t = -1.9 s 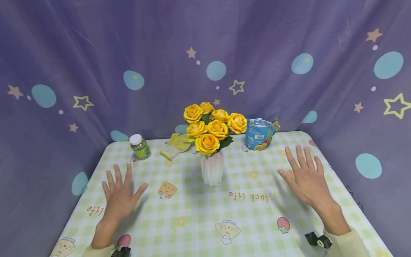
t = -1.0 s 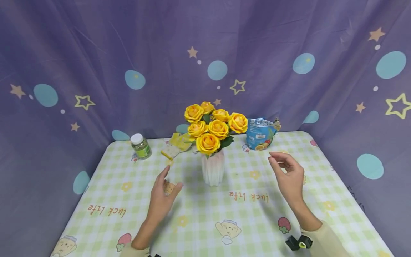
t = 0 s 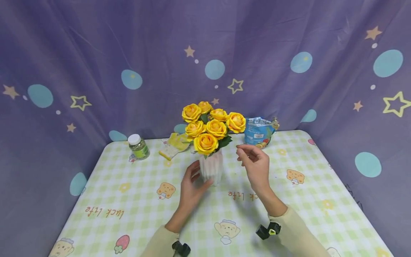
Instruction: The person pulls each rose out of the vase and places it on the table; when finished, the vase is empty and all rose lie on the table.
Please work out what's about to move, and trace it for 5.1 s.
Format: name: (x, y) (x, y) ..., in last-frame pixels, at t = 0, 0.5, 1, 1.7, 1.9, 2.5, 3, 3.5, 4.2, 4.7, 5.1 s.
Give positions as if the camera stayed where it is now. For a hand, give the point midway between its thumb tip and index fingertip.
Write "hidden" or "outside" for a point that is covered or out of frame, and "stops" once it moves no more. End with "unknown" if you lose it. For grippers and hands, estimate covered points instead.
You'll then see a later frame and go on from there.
yellow rose: (236, 123) (236, 123) (236, 123) (237, 122) (238, 121) (246, 114) (253, 107) (264, 101) (278, 88) (294, 77) (307, 69)
right hand: (233, 148) (226, 144) (221, 144) (219, 143) (220, 142) (224, 136) (227, 130) (235, 123) (244, 115) (255, 104) (265, 98)

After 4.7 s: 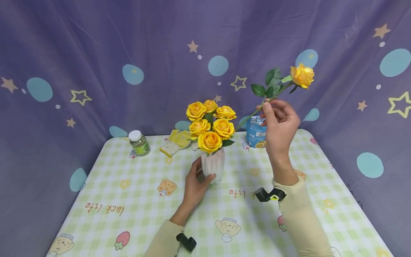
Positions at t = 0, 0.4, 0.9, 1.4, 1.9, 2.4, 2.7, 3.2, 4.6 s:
yellow rose: (302, 76) (316, 68) (303, 78) (285, 96) (268, 112) (256, 129) (250, 136) (241, 148) (235, 158)
right hand: (261, 103) (272, 97) (270, 108) (265, 123) (254, 139) (245, 154) (241, 162) (236, 171) (235, 179)

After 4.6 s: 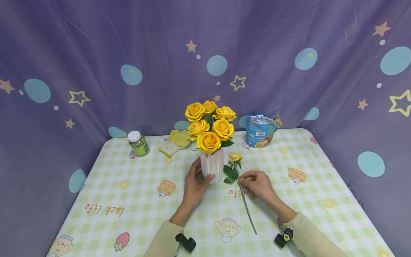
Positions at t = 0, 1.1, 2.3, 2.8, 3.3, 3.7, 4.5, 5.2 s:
right hand: (235, 179) (241, 168) (239, 153) (231, 150) (223, 144) (220, 141) (214, 143) (215, 141)

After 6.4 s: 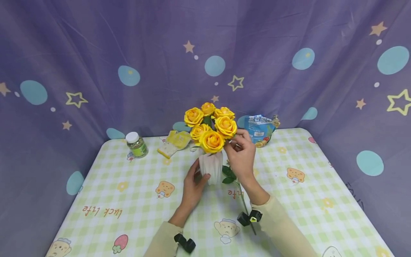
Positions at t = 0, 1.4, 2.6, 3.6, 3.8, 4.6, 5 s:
yellow rose: (225, 126) (237, 111) (263, 89) (301, 76) (317, 71) (291, 86) (277, 101)
right hand: (217, 138) (227, 125) (244, 106) (274, 95) (284, 91) (277, 107) (268, 119)

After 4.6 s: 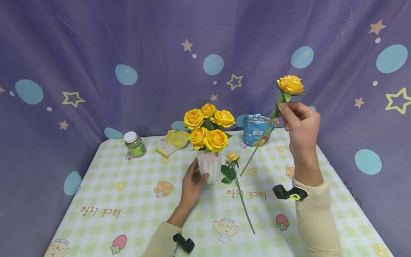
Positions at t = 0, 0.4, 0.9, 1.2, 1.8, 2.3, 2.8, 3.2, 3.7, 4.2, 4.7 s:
yellow rose: (290, 85) (276, 100) (264, 119) (259, 133) (254, 149) (248, 154) (246, 155) stops
right hand: (276, 106) (266, 118) (260, 135) (256, 148) (250, 162) (245, 166) stops

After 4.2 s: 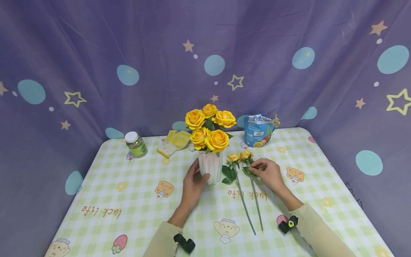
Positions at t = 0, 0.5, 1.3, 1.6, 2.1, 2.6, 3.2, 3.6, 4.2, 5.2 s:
yellow rose: (225, 119) (225, 119) (225, 119) (225, 119) (225, 119) (225, 119) (223, 120) (222, 120) (225, 117) (232, 105)
right hand: (246, 168) (246, 167) (248, 156) (245, 154) (236, 149) (225, 141) (217, 139) (215, 139) (216, 137) (220, 127)

